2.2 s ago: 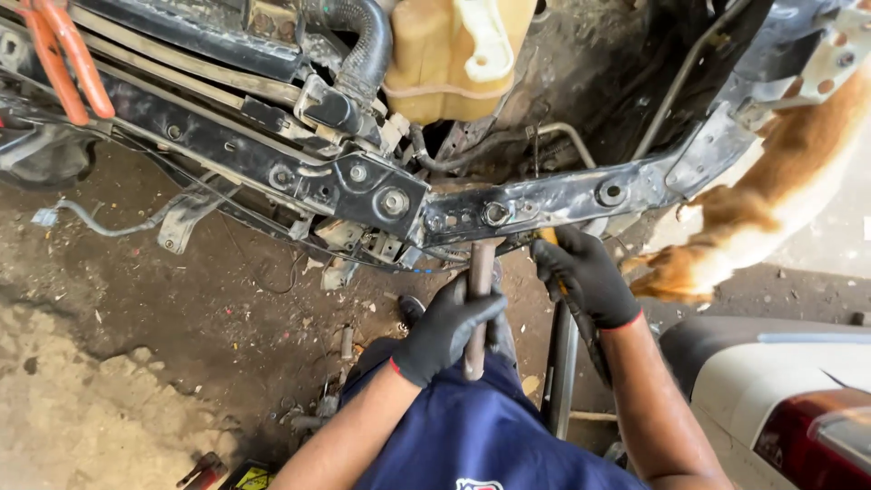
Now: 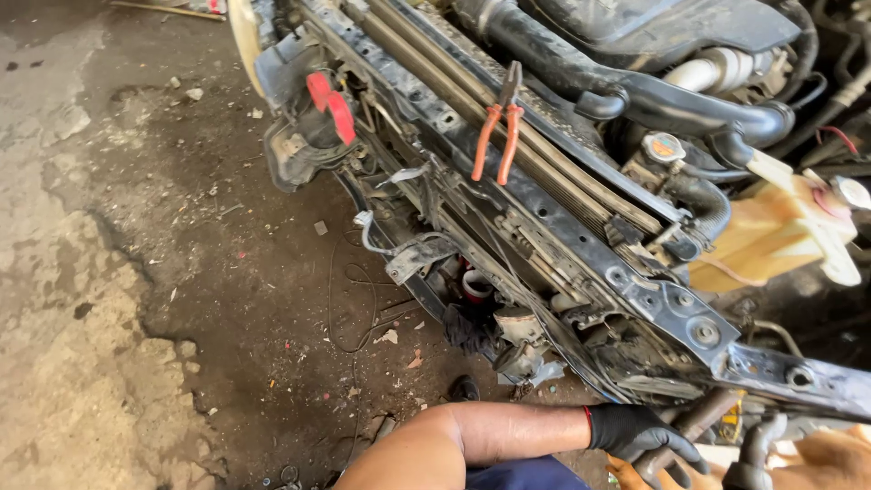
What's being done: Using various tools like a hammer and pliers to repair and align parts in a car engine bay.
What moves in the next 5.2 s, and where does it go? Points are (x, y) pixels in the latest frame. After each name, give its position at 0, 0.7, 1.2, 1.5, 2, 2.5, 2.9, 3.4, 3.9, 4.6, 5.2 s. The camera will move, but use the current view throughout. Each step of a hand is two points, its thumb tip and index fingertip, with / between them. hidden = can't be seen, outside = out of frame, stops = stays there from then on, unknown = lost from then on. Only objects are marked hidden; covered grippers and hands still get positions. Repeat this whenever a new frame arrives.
thick steel rod: (685, 433) (748, 439) hidden hidden hidden hidden hidden hidden hidden hidden hidden
left hand: (694, 461)/(705, 459) (753, 467)/(758, 463) (734, 425)/(760, 416) (736, 423)/(753, 405) (735, 417)/(751, 400) (728, 413)/(740, 398) (751, 414)/(761, 395) (739, 412)/(752, 400) (740, 413)/(752, 396) (732, 405)/(741, 387) (752, 407)/(759, 395)

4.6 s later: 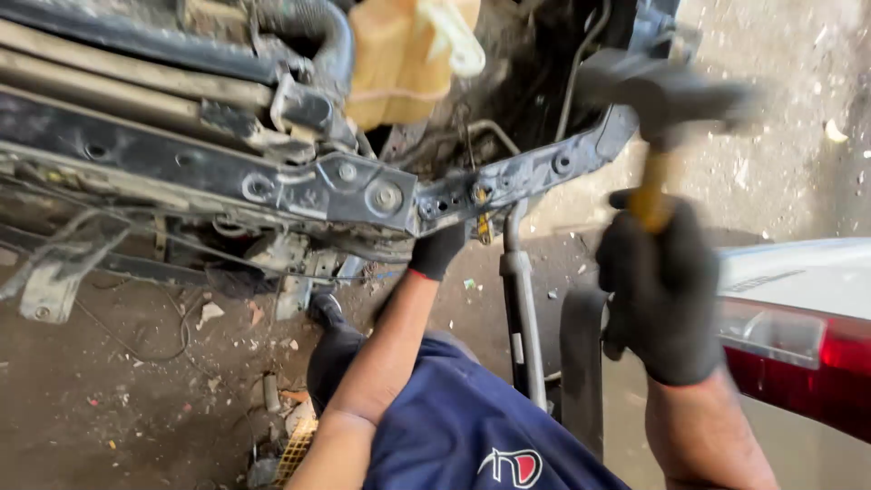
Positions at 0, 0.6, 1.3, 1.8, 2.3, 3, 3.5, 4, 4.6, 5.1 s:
ball-peen hammer with yellow handle: (653, 188) (753, 273) (557, 241) (571, 242) (554, 248) (589, 256) (633, 243) (588, 234) (633, 261) (664, 296)
left hand: (468, 221)/(467, 201) (474, 218)/(476, 204) (472, 230)/(472, 207) (478, 224)/(476, 209) (487, 232)/(485, 219) (494, 228)/(487, 213) (517, 215)/(514, 208) (504, 221)/(503, 204) (481, 233)/(483, 216) (481, 220)/(480, 211)
right hand: (621, 250)/(618, 236) (678, 265)/(661, 252) (570, 273)/(571, 282) (566, 269)/(564, 253) (551, 273)/(545, 260) (585, 279)/(579, 257) (634, 264)/(633, 252) (594, 264)/(596, 230) (618, 292)/(619, 269) (617, 311)/(622, 285)

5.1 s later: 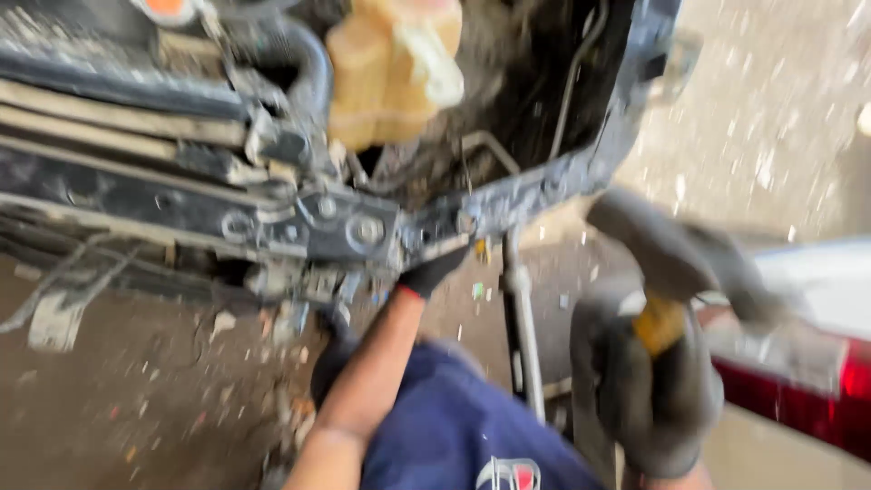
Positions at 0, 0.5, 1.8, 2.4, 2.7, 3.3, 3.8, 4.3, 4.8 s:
ball-peen hammer with yellow handle: (660, 321) (626, 299) (565, 251) (544, 221) (558, 212) (469, 131) (479, 93) (462, 60) (481, 128)
thick steel rod: hidden hidden (345, 338) (339, 378) (395, 303) (443, 294) (434, 273) stops
left hand: (478, 216)/(476, 206) (485, 236)/(485, 212) (364, 318)/(368, 313) (353, 359)/(354, 356) (418, 322)/(406, 292) (469, 275)/(469, 274) (463, 248)/(461, 240) (464, 241)/(467, 232) (466, 242)/(469, 230)
right hand: (608, 335)/(615, 306) (627, 325)/(626, 289) (553, 265)/(541, 250) (522, 181)/(513, 153) (545, 178)/(527, 154) (488, 155)/(457, 117) (465, 159)/(440, 114) (438, 165)/(402, 97) (461, 166)/(437, 131)

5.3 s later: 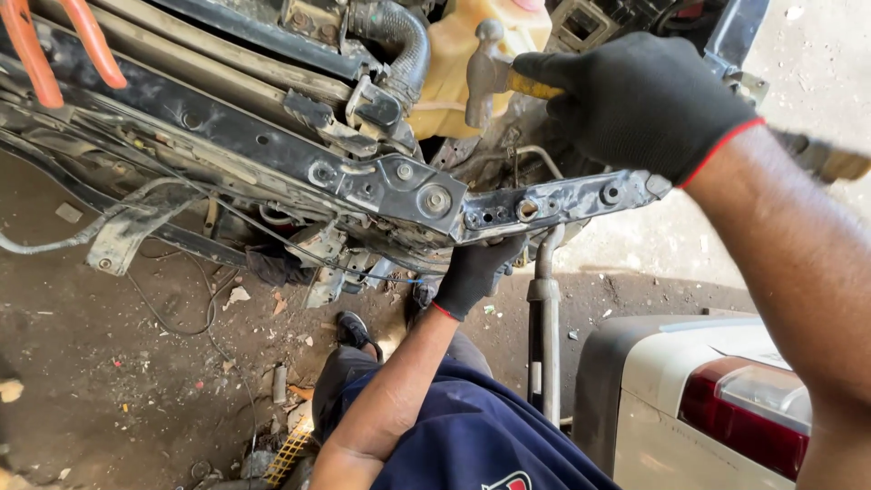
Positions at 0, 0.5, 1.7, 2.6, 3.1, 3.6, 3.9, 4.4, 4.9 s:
ball-peen hammer with yellow handle: (533, 84) (541, 131) (581, 70) (522, 87) stops
thick steel rod: hidden hidden (500, 186) outside outside outside outside stops
orange-handled pliers: (49, 27) (49, 27) (49, 27) (49, 27) (49, 27) outside (106, 62) outside (566, 235)
left hand: (521, 240)/(522, 232) (523, 237)/(522, 224) (551, 199)/(536, 180) outside outside outside outside outside (632, 208)/(666, 137)
right hand: (561, 130)/(530, 91) (568, 144)/(532, 117) (602, 28)/(600, 30) outside outside outside outside (459, 177)/(466, 123) (569, 293)/(553, 280)

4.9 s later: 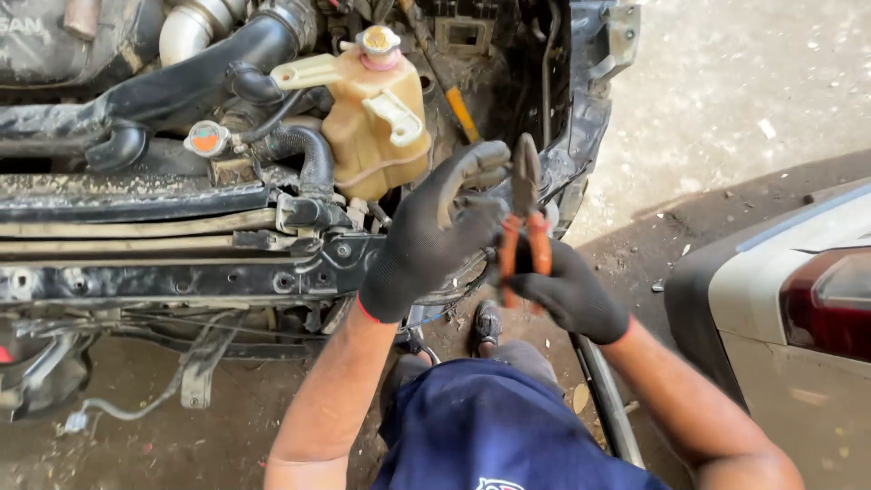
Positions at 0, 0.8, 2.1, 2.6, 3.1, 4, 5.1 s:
orange-handled pliers: (525, 226) (474, 244) (508, 302) (504, 302) (494, 300) (517, 292) (527, 286)
left hand: (494, 210)/(490, 148) (423, 172)/(426, 165) (438, 178)/(446, 171) (435, 186)/(453, 174) (432, 190)/(454, 171) (422, 194)/(442, 185) (430, 198)/(446, 197)
right hand: (514, 285)/(500, 278) (474, 252)/(473, 241) (457, 238)/(451, 231) (467, 249)/(462, 242) (476, 256)/(473, 249) (467, 236)/(466, 225) (480, 242)/(475, 237)

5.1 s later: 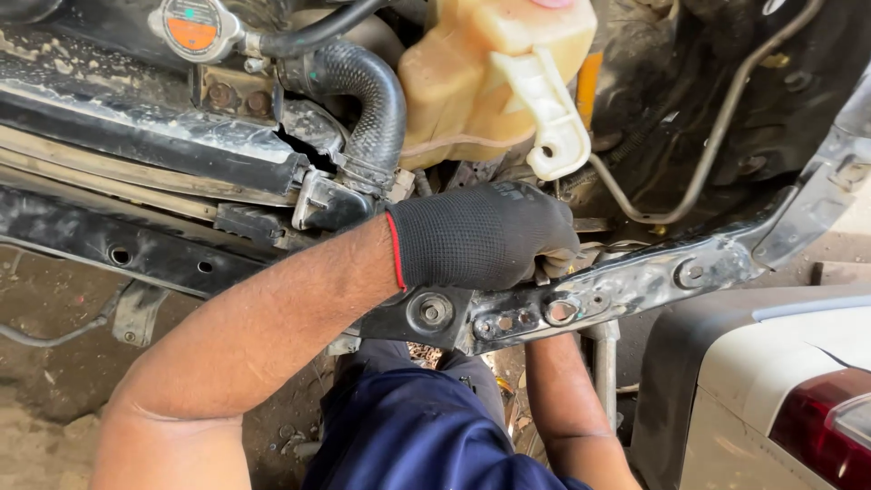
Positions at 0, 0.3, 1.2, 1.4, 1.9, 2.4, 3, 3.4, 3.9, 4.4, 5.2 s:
orange-handled pliers: (542, 278) (539, 280) hidden hidden hidden (507, 275) hidden hidden hidden hidden (500, 253)
left hand: (522, 265)/(545, 269) (513, 266)/(535, 269) (495, 269)/(513, 274) (492, 274)/(512, 279) (491, 273)/(510, 280) (487, 269)/(507, 275) (483, 277)/(492, 281) (482, 277)/(493, 279) (478, 279)/(493, 283) (484, 265)/(486, 264) (488, 263)/(486, 255)
right hand: (521, 234)/(515, 221) (514, 253)/(511, 238) unknown

